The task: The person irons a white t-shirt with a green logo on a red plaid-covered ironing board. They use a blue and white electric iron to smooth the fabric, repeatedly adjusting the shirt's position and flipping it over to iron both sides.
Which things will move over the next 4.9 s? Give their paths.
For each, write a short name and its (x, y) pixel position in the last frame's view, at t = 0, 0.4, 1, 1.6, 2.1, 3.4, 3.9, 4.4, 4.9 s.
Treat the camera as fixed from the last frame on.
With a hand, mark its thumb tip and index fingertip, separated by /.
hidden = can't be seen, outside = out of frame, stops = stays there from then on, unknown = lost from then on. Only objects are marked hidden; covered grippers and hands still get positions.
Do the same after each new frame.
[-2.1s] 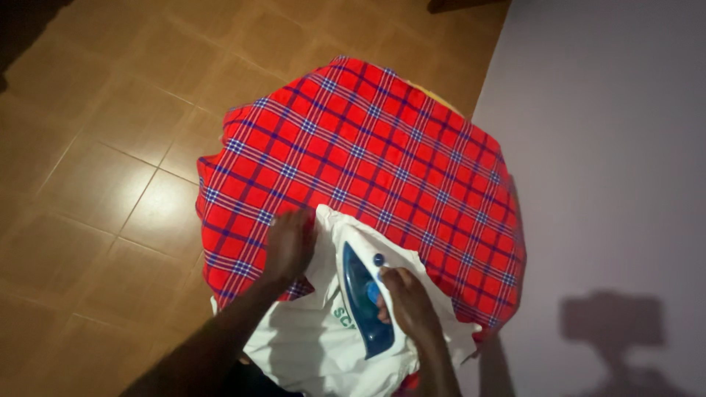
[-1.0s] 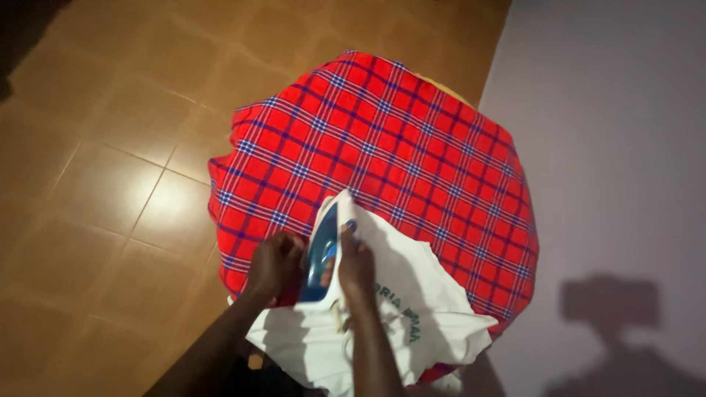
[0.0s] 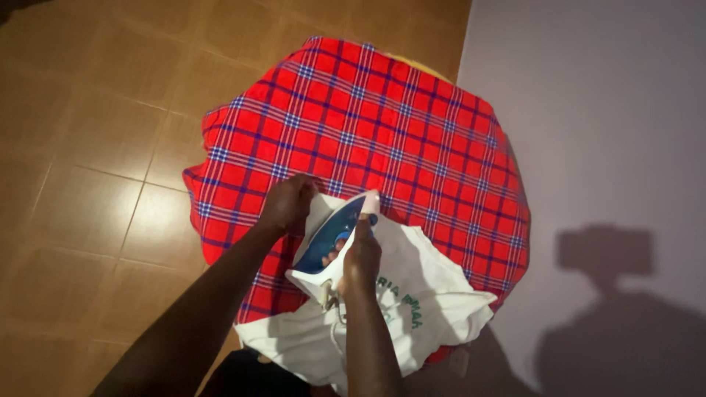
blue and white electric iron: (335, 245) (336, 230) (324, 221) (334, 215) (307, 270) (345, 207) (310, 276) (380, 254) (363, 249)
white t-shirt with green logo: (381, 300) (378, 299) (370, 306) (359, 302) (371, 296) (365, 299) stops
left hand: (312, 186)/(314, 184) (309, 184)/(306, 183) (294, 241)/(293, 244) (292, 266)/(290, 267) (280, 253)/(277, 255) (276, 252)/(270, 252) (290, 224)/(286, 228) (317, 201)/(305, 202) (311, 196)/(294, 181)
right hand: (362, 221)/(342, 237) (363, 201)/(341, 222) (330, 192)/(324, 220) (347, 181)/(341, 210) (319, 245)/(305, 261) (363, 182)/(350, 200) (311, 252)/(308, 267) (398, 233)/(384, 251) (387, 226)/(368, 245)

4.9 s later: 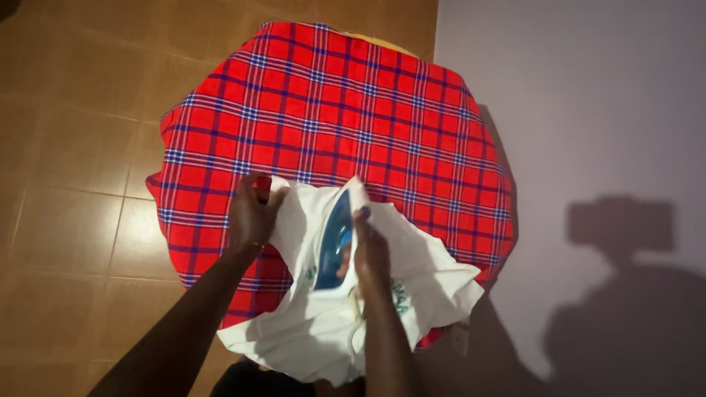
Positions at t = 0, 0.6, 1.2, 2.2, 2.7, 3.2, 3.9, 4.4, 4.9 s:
blue and white electric iron: (340, 239) (323, 264) (334, 250) (357, 244) (484, 259) (485, 229) (538, 274) stops
white t-shirt with green logo: (347, 287) (350, 285) (339, 289) (349, 292) (370, 301) (378, 308) (390, 313) (281, 270) (307, 186)
left hand: (280, 191)/(262, 177) (266, 190)/(262, 192) (272, 237)/(267, 232) (285, 264)/(272, 271) (330, 288)/(342, 294) (329, 291)/(342, 290) (353, 280)/(375, 294) (316, 300)/(301, 253) (383, 198)/(373, 158)
right hand: (359, 213)/(344, 235) (334, 241)/(329, 251) (331, 236)/(340, 235) (368, 219)/(364, 244) (483, 265)/(480, 261) (463, 250)/(482, 234) (364, 317)/(382, 298) (403, 367)/(410, 324) (418, 252)/(406, 235)

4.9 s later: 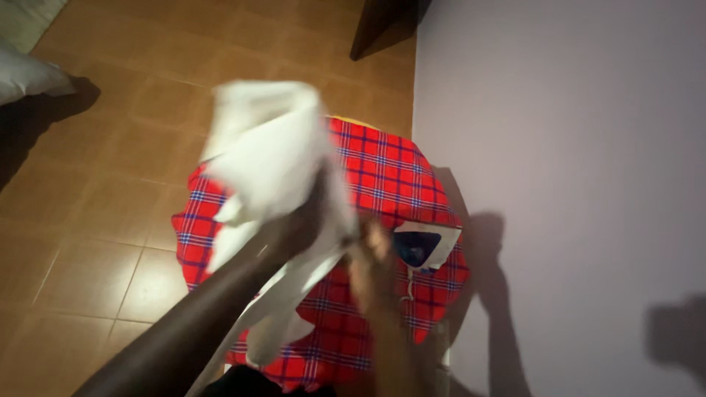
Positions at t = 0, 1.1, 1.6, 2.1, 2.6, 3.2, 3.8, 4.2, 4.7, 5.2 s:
white t-shirt with green logo: (276, 193) (316, 233) (328, 264) (344, 242) (316, 224) (299, 241) (290, 246) (289, 248) (293, 250) (299, 252)
left hand: (335, 212)/(330, 184) (282, 312)/(281, 303) (309, 283)/(325, 288) (288, 181)/(306, 184) (219, 248)/(227, 240) (204, 324)/(195, 314) (186, 326)/(180, 329) (185, 328)/(177, 326) (345, 354)/(344, 347) (348, 354)/(344, 357)
right hand: (347, 237)/(344, 231) (327, 280)/(329, 276) (368, 326)/(360, 318) (441, 222)/(434, 222) (440, 293)/(432, 279) (386, 339)/(387, 336) (372, 359)/(376, 349) (361, 355)/(375, 352) (366, 357)/(374, 354) (384, 362)/(388, 356)

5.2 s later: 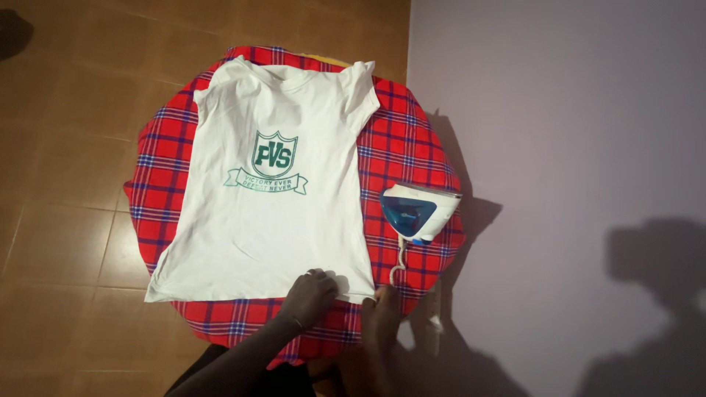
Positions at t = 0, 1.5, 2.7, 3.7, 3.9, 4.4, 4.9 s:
blue and white electric iron: (419, 213) (335, 221) (308, 282) (331, 291) (289, 291) (210, 261) (201, 255)
left hand: (334, 293)/(330, 296) (305, 307)/(311, 282) (290, 282)/(279, 236) (273, 283)/(261, 239) (272, 282)/(259, 236) (242, 264)/(222, 231) (220, 244)/(199, 211)
right hand: (372, 300)/(375, 294) (363, 189)/(359, 209) (329, 248)/(334, 261) (369, 265)/(365, 286) (325, 262)/(331, 278) (254, 233)/(272, 249) (251, 238)/(266, 261)

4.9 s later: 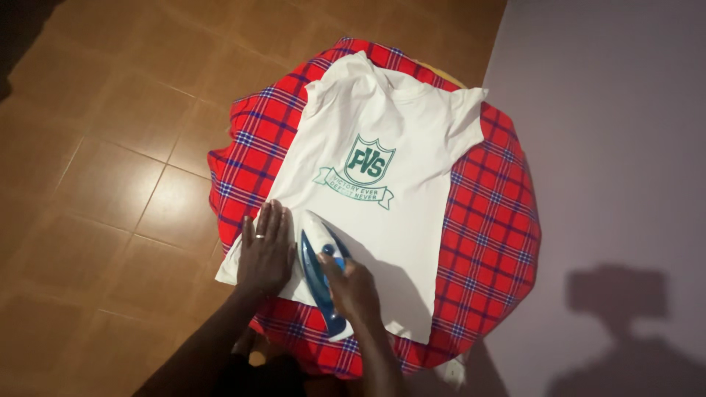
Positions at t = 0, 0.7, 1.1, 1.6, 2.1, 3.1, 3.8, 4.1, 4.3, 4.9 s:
blue and white electric iron: (325, 273) (318, 295) (325, 262) (308, 252) (283, 257) (266, 255) (262, 267) (345, 240) (338, 272) (372, 277)
left hand: (296, 245)/(283, 208) (259, 233)/(253, 227) (259, 224)/(245, 222) (266, 191)/(262, 193) (282, 188)/(275, 195) (244, 246)/(239, 244) (241, 250)/(237, 250) (244, 252)/(238, 253) (244, 250)/(237, 248) (276, 200)/(268, 202)
right hand: (332, 248)/(335, 272) (318, 284)/(333, 290) (340, 236)/(328, 254) (322, 222)/(312, 241) (288, 228)/(283, 254) (271, 227)/(270, 253) (262, 243)/(273, 249) (349, 210)/(348, 233) (335, 248)/(337, 266) (386, 256)/(374, 275)

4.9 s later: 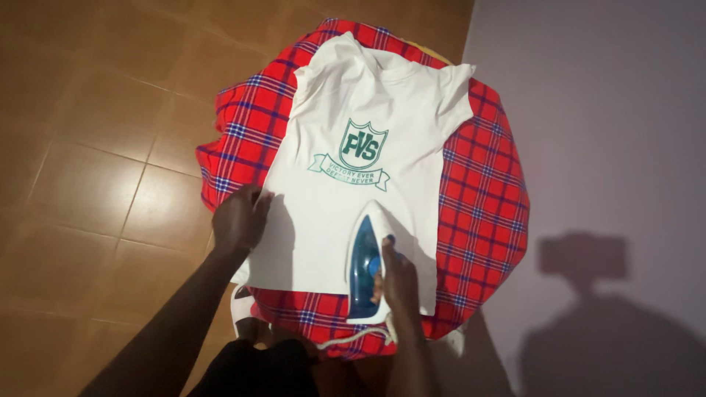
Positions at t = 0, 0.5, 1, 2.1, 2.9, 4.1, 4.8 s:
blue and white electric iron: (371, 265) (349, 294) (300, 231) (245, 227) (237, 241) (415, 274) (462, 236)
white t-shirt with green logo: (351, 182) (349, 183) (354, 182) (343, 176) (349, 182) (332, 179) (329, 176)
left hand: (270, 194)/(261, 197) (313, 137)/(303, 140) (243, 225)/(233, 220) (214, 215)/(206, 213) (192, 209)/(194, 213) (228, 249)/(223, 239) (238, 230)/(221, 218)
right hand: (384, 243)/(373, 263) (356, 273)/(351, 293) (293, 206)/(302, 235) (233, 207)/(257, 218) (214, 220)/(231, 213) (417, 267)/(415, 273) (434, 256)/(443, 252)

